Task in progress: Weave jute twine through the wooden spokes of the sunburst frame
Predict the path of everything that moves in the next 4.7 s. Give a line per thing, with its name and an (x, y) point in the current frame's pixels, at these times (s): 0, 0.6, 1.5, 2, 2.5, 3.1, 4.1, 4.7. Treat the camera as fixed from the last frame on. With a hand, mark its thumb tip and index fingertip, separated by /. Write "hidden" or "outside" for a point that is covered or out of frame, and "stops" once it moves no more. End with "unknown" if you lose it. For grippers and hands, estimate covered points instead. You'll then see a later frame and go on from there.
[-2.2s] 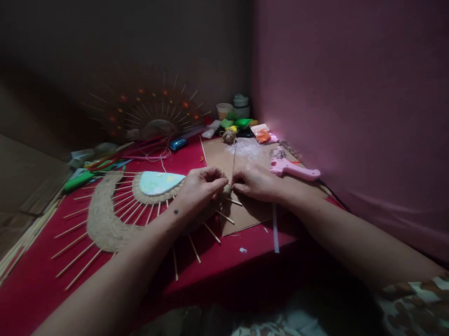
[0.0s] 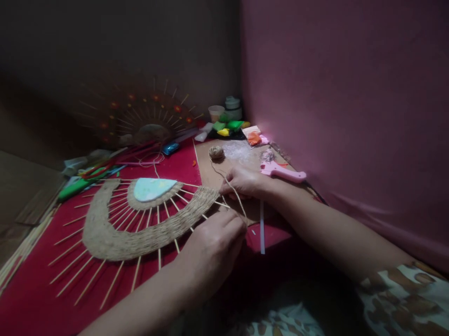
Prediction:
woven sunburst frame with wooden spokes: (149, 217) (145, 216) (148, 218) (149, 219) (148, 219) (149, 219) (140, 224) (140, 228)
strand of jute twine: (239, 201) (215, 197) (213, 230) (221, 245) (209, 236) (183, 222) (164, 244) (159, 245)
left hand: (242, 231)/(245, 246) (194, 218)/(190, 222) (194, 267)/(200, 268) (201, 270)/(212, 269) (186, 267)/(196, 268) (152, 248)/(148, 246) (146, 252)/(147, 247) (142, 254)/(142, 250)
right hand: (220, 193)/(225, 195) (222, 193)/(229, 197) (221, 195)/(227, 200) (220, 195)/(226, 201) (220, 195)/(229, 199) (219, 195)/(226, 201) (189, 236)/(191, 241) (182, 222)/(183, 218)

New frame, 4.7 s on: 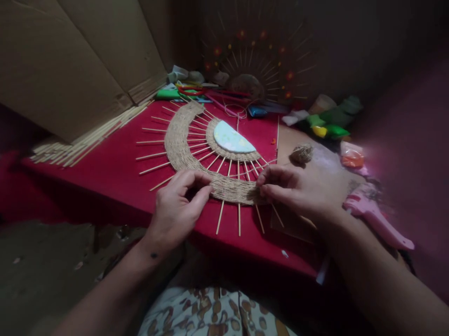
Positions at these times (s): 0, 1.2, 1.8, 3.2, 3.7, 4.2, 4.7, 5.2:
strand of jute twine: (228, 191) (224, 203) (209, 206) (206, 214) (208, 238) (199, 192) (199, 172) (234, 136)
left hand: (211, 188)/(211, 184) (203, 199)/(194, 183) (201, 202)/(195, 183) (199, 212)/(194, 194) (195, 242)/(203, 223) (183, 185)/(184, 170) (171, 184)/(174, 165) (170, 186)/(178, 169)
right hand: (261, 189)/(261, 186) (267, 190)/(264, 191) (223, 196)/(224, 198) (226, 205)/(222, 211) (227, 207)/(221, 208) (232, 195)/(224, 197) (233, 184)/(223, 169) unknown

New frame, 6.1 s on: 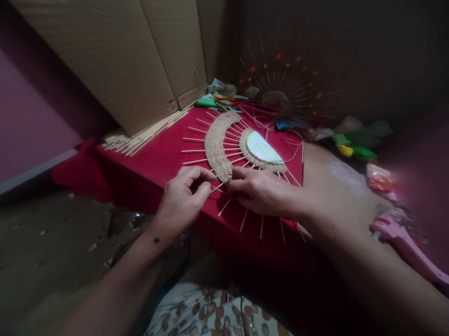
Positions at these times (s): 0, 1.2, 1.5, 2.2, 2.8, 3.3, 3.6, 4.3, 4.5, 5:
woven sunburst frame with wooden spokes: (251, 170) (249, 167) (250, 168) (250, 165) (254, 164) (256, 163) (254, 161) (253, 161) (254, 162) (253, 166)
strand of jute twine: (220, 187) (210, 190) (208, 201) (216, 174) (225, 179) (219, 175) (216, 173) (207, 171) (208, 172) (200, 163)
left hand: (208, 183)/(214, 180) (197, 185)/(203, 185) (193, 196)/(199, 197) (208, 171)/(215, 174) (212, 172)/(216, 172) (211, 169)/(215, 168) (209, 166)/(215, 167) (192, 160)/(197, 162) stops
right hand: (238, 194)/(227, 198) (226, 185)/(221, 187) (223, 183)/(220, 185) (235, 186)/(231, 190) (244, 182)/(237, 182) (235, 184)/(226, 182) (236, 183)/(225, 179) (236, 182)/(224, 176) (237, 182)/(225, 179) (211, 169)/(208, 173)

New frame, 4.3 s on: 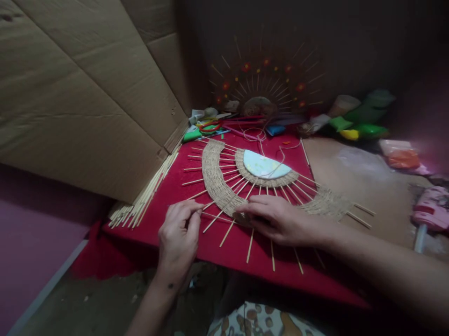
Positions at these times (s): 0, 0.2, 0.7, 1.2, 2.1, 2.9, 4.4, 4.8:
strand of jute twine: (216, 217) (218, 217) (206, 209) (203, 229) (202, 199) (192, 184) (202, 177) (202, 177)
left hand: (198, 210)/(203, 208) (199, 210)/(204, 207) (197, 211)/(202, 209) (193, 229)/(200, 229) (192, 190)/(194, 189) (186, 194)/(189, 192) (196, 179)/(202, 178) (197, 176)/(202, 174)
right hand: (249, 221)/(235, 216) (250, 220)/(237, 219) (219, 211)/(218, 213) (215, 213)/(212, 211) (218, 212)/(216, 213) (205, 189)/(200, 191) (208, 180)/(201, 182) (208, 182)/(201, 182)

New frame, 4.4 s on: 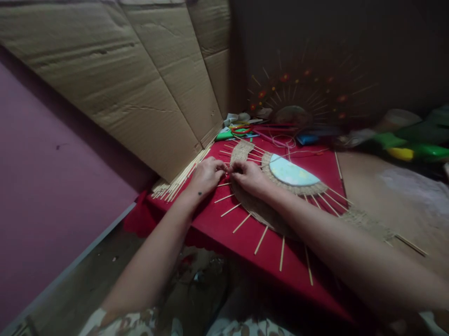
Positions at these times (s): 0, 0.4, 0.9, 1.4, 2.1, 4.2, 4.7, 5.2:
strand of jute twine: (228, 172) (228, 172) (223, 165) (219, 163) (215, 166) (242, 180) (233, 178) (228, 179)
left hand: (223, 173)/(228, 173) (224, 170)/(228, 169) (217, 164)/(220, 164) (212, 164)/(215, 165) (211, 168)/(212, 169) (235, 181)/(231, 181) (229, 176)/(227, 178) (224, 174)/(224, 174)
right hand: (233, 175)/(226, 176) (233, 177)/(227, 176) (233, 173)/(225, 169) (226, 160)/(225, 162) (224, 165)/(223, 165) (266, 185)/(257, 187) (238, 189)/(232, 189) (243, 194)/(237, 193)

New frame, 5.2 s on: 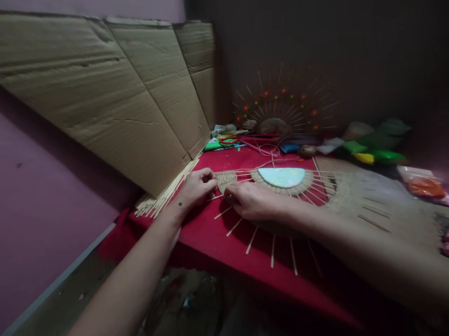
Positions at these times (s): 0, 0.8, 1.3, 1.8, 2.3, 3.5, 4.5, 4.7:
strand of jute twine: (220, 189) (211, 186) (209, 195) (212, 184) (219, 177) (224, 165) (214, 167) (211, 169)
left hand: (216, 184)/(215, 185) (208, 187)/(207, 189) (203, 194)/(203, 195) (210, 187)/(210, 190) (215, 181)/(218, 182) (224, 169)/(222, 175) (208, 170)/(207, 174) (202, 173)/(202, 177)
right hand: (235, 203)/(230, 203) (216, 189)/(213, 190) (216, 182)/(215, 187) (216, 187)/(216, 189) (222, 178)/(218, 177) (227, 171)/(217, 161) (223, 175)/(218, 173) (223, 175)/(219, 174)

